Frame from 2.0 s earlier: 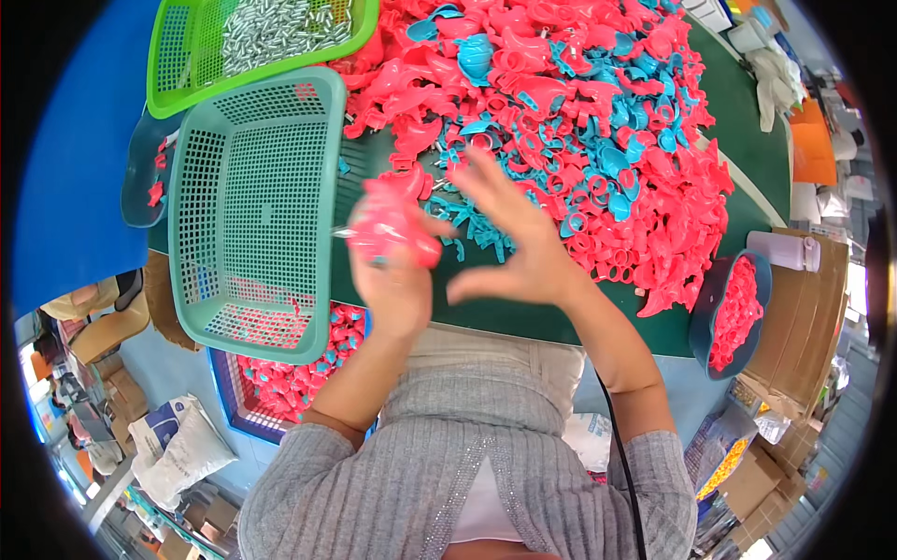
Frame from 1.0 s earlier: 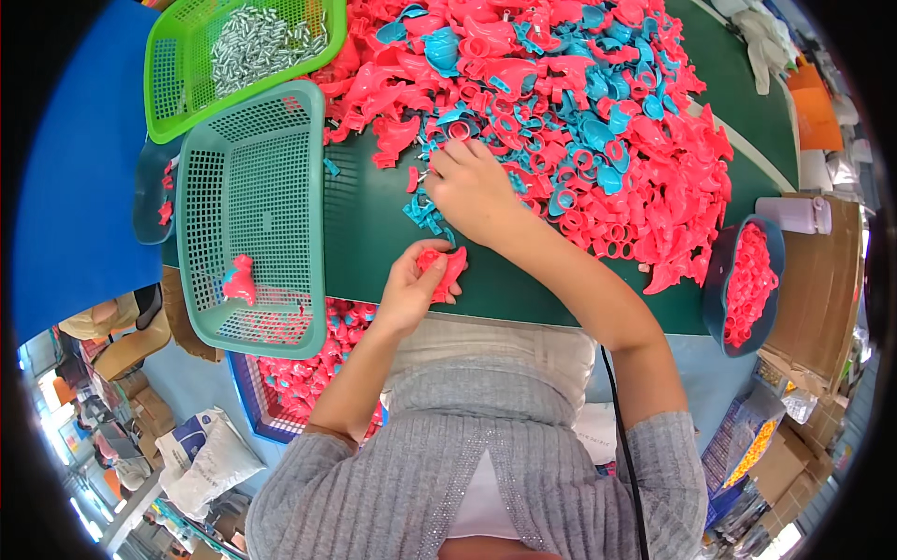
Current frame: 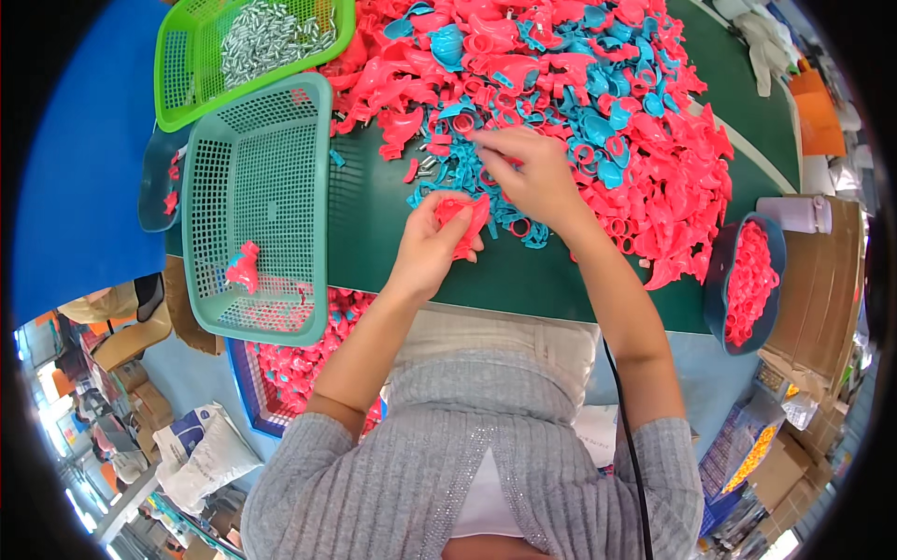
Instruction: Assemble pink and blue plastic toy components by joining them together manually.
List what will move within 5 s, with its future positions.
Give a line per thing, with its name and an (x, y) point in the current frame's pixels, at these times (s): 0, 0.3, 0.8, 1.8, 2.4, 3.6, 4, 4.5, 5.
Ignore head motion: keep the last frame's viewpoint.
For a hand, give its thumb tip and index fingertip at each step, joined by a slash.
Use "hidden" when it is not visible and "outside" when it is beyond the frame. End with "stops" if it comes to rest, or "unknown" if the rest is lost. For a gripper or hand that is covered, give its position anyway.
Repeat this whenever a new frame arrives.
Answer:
pink toy body shell: (462, 223) (492, 234) (505, 255) (488, 237) (511, 234) (526, 227) (523, 210) (529, 220) (535, 214)
small metal pin: hidden hidden hidden (475, 213) (496, 206) (509, 198) (506, 183) (514, 187) (518, 189)
blue ribbed belly piece: hidden hidden hidden hidden hidden hidden (560, 210) (529, 213) (527, 218)
left hand: (469, 208)/(472, 201) (505, 224)/(509, 216) (516, 249)/(518, 242) (498, 231)/(502, 223) (520, 227)/(522, 221) (538, 214)/(539, 203) (541, 192)/(545, 183) (469, 177)/(539, 180) (474, 179)/(544, 181)
right hand: (487, 155)/(479, 136) (509, 217)/(505, 203) (507, 230)/(514, 226) (518, 214)/(517, 201) (553, 172)/(554, 163) (596, 172)/(608, 167) (549, 230)/(561, 222) (542, 235)/(543, 227) (539, 240)/(539, 238)

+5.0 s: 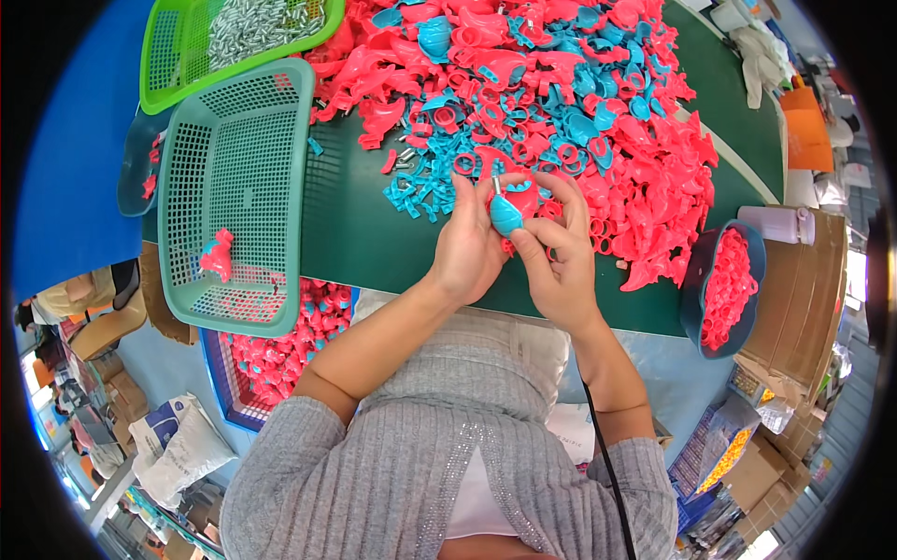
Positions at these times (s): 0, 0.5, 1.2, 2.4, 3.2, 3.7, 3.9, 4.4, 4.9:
pink toy body shell: (513, 210) (544, 227) (521, 214) (526, 213) (547, 227) (540, 226) (547, 234) (513, 225) (463, 199)
small metal pin: (496, 185) (516, 203) (486, 188) (508, 179) (508, 211) (511, 192) (520, 199) (488, 198) hidden
blue ribbed belly piece: (505, 214) (517, 233) (493, 221) (509, 222) (502, 239) (500, 223) (509, 228) (480, 228) (459, 198)
pink toy cover half: hidden hidden hidden (531, 213) (541, 227) (536, 225) (543, 231) (511, 224) (459, 197)
left hand: (452, 173)/(523, 178) (500, 184)/(545, 190) (473, 188)/(509, 189) (478, 180)/(527, 173) (535, 243)/(528, 192) (525, 233)/(523, 191) (525, 237)/(526, 191) (508, 229)/(498, 196) (434, 183)/(456, 180)
right hand: (515, 237)/(516, 234) (527, 256)/(536, 257) (596, 207)/(606, 180) (516, 250)/(539, 191) (562, 225)/(562, 184) (540, 233)/(541, 184) (528, 269)/(538, 193) (501, 263)/(512, 197) (521, 190)/(521, 152)

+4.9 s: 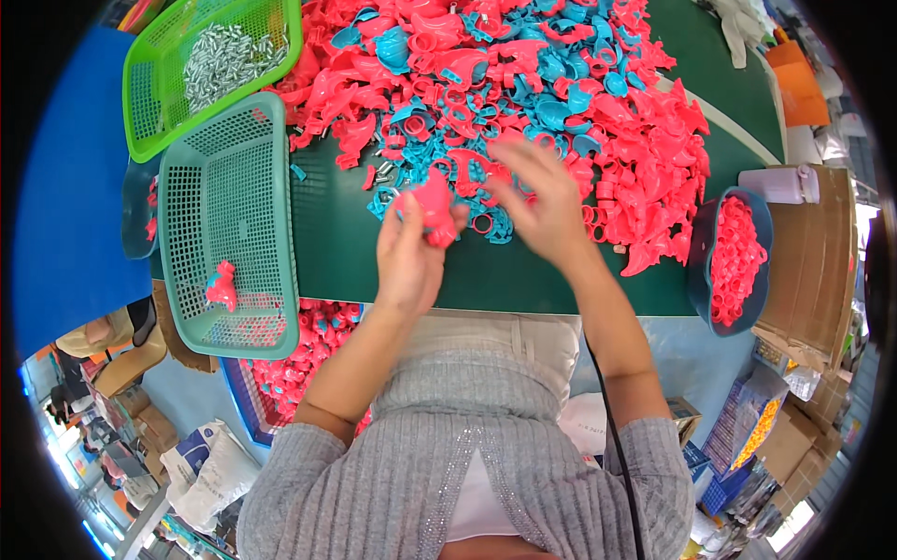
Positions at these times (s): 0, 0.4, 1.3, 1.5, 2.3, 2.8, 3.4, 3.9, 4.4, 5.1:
pink toy body shell: (433, 207) (425, 166) (420, 220) (418, 250) (219, 234) stops
blue ribbed belly piece: (433, 205) (416, 186) hidden hidden (213, 232) hidden hidden hidden hidden hidden
pink toy cover half: (433, 204) (424, 161) (419, 217) (419, 247) (207, 238) hidden hidden hidden hidden hidden
pink plastic ring: hidden (503, 147) (437, 249) (428, 285) hidden hidden hidden hidden hidden hidden
pink toy body shell: hidden hidden hidden hidden hidden (425, 179) (428, 223) (428, 225) (446, 210) (442, 232)
small blue spine strip: hidden hidden hidden hidden hidden hidden hidden hidden (463, 158) (437, 203)
left hand: (409, 194)/(432, 188) (385, 154)/(431, 145) (390, 218)/(415, 204) (404, 236)/(416, 225) (321, 204)/(331, 166) (437, 192)/(419, 150) (428, 214)/(432, 208) (430, 216)/(433, 211) (445, 200)/(448, 195) (441, 216)/(448, 210)
right hand: (499, 187)/(492, 150) (505, 166)/(507, 155) (440, 263)/(447, 212) (436, 261)/(434, 193) (487, 161)/(486, 153) (452, 178)/(448, 164) (469, 182)/(465, 173) (466, 168)/(463, 161) (475, 159)/(470, 151) (470, 211)/(449, 195)

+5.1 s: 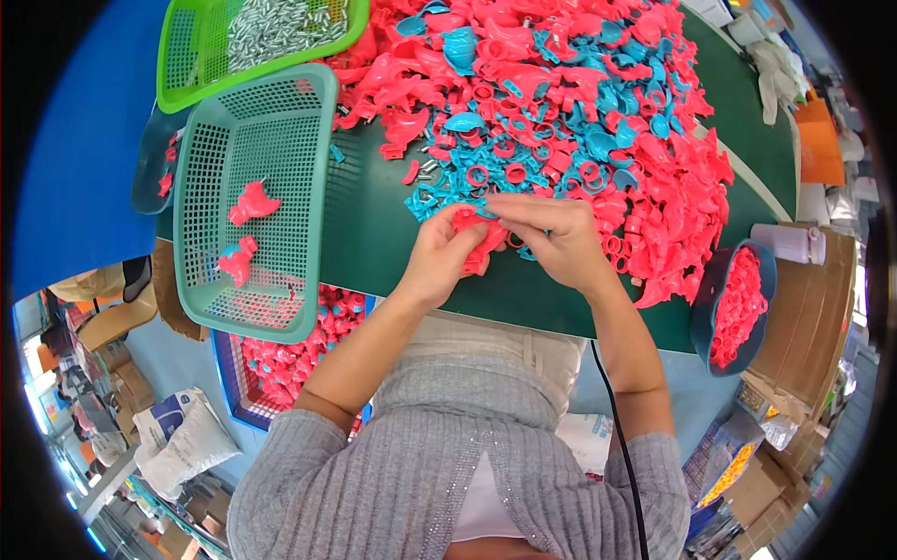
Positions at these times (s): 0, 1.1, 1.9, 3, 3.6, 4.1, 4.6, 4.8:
pink toy body shell: (479, 239) (442, 253) (472, 249) (498, 253) (489, 233) (491, 231) (494, 222) (501, 227)
small blue spine strip: (484, 211) (449, 234) (482, 230) (513, 240) (501, 230) (503, 228) (506, 213) (513, 213)
small metal pin: hidden hidden hidden (501, 223) hidden hidden (494, 193) (507, 196)
left hand: (482, 224)/(488, 219) (445, 240)/(451, 235) (470, 236)/(476, 229) (499, 249)/(509, 249) (488, 227)/(500, 223) (490, 228)/(505, 217) (498, 215)/(511, 208) (504, 217)/(516, 210)
right hand: (513, 225)/(497, 206) (417, 176)/(416, 171) (491, 197)/(485, 188) (504, 230)/(494, 220) (493, 203)/(488, 201) (489, 199)/(489, 196) (515, 220)/(516, 196) (519, 224)/(518, 202)

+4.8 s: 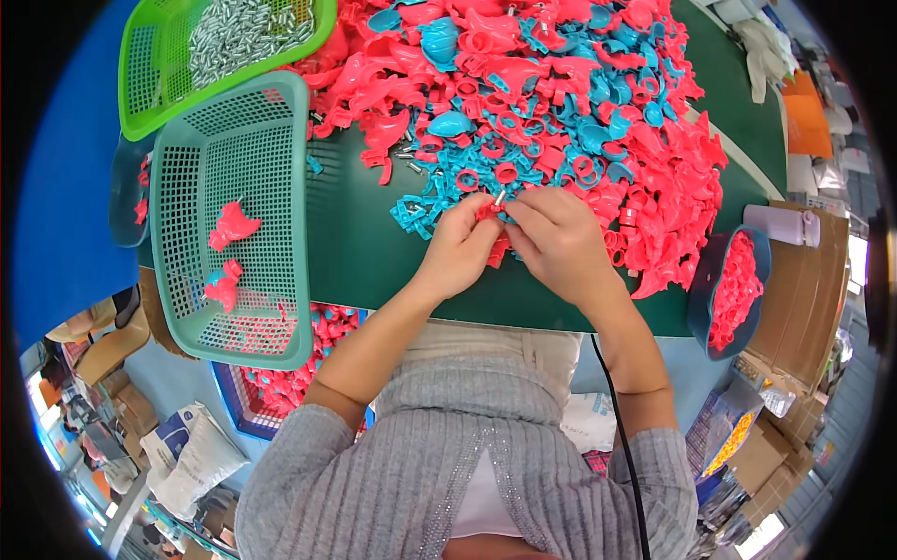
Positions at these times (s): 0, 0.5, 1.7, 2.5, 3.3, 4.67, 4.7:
pink toy body shell: (495, 232) (502, 237) (500, 223) (508, 226) (516, 222) (492, 222) (491, 223)
small blue spine strip: (506, 217) (504, 212) hidden (508, 195) (516, 199) (490, 194) (489, 195)
small metal pin: (499, 199) (499, 200) (477, 189) (489, 195) (497, 200) (468, 194) (467, 195)
blue ribbed belly piece: hidden hidden (525, 235) (528, 226) (507, 230) (474, 228) (473, 229)
left hand: (497, 220)/(509, 212) (498, 218)/(512, 211) (507, 206)/(510, 193) (460, 190)/(519, 184) (470, 201)/(520, 187) (453, 199)/(507, 197) (452, 199)/(507, 196)
right hand: (513, 228)/(512, 207) (526, 222)/(526, 209) (539, 221)/(550, 210) (532, 255)/(530, 242) (517, 251)/(521, 242) (621, 204)/(640, 174) (628, 203)/(649, 172)

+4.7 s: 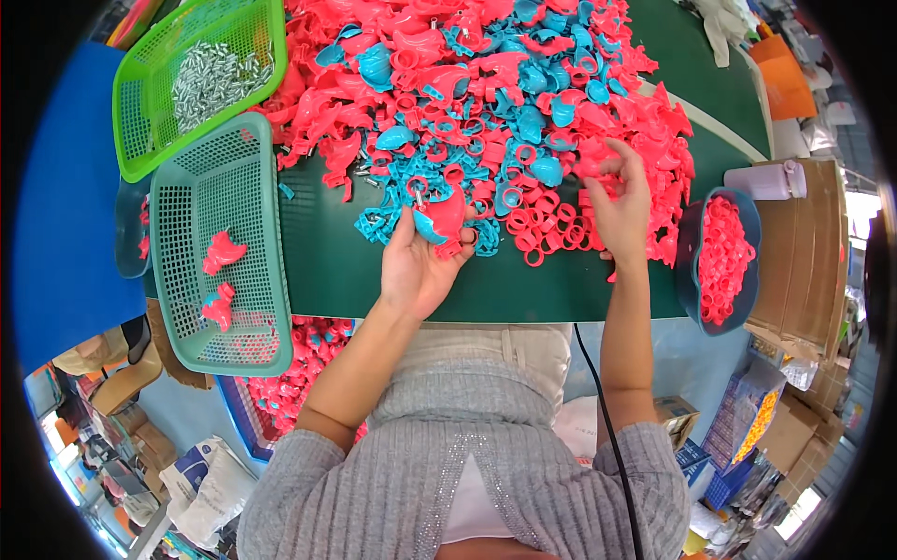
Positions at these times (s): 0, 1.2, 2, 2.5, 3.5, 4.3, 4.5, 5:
pink toy body shell: (444, 221) (457, 208) (465, 242) (475, 235) (471, 259) (403, 203) (402, 197) (421, 194)
small blue spine strip: (439, 196) (455, 182) (470, 197) (482, 210) (482, 237) hidden hidden hidden
small metal pin: (418, 199) (431, 182) (453, 201) (458, 211) (454, 240) hidden hidden hidden
blue ribbed belly piece: (428, 230) (437, 216) (445, 238) (449, 245) (445, 269) (395, 224) (397, 216) (412, 213)
pink toy cover half: (594, 160) (506, 194) (469, 238) (478, 234) (474, 258) (401, 196) (400, 190) (418, 188)
pink plastic ring: hidden hidden hidden hidden hidden hidden (458, 170) (444, 215)
left hand: (404, 204)/(455, 194) (404, 189)/(464, 174) (451, 223)/(473, 199) (481, 240)/(479, 205) (480, 271)/(477, 236) (364, 185)/(411, 194) (365, 179)/(413, 189) (377, 180)/(429, 175)
right hand: (583, 183)/(598, 148) (497, 227)/(508, 170) (475, 298)/(471, 228) (492, 243)/(489, 191) (501, 235)/(477, 222) (463, 174)/(456, 163) (467, 175)/(460, 166) (451, 232)/(448, 193)

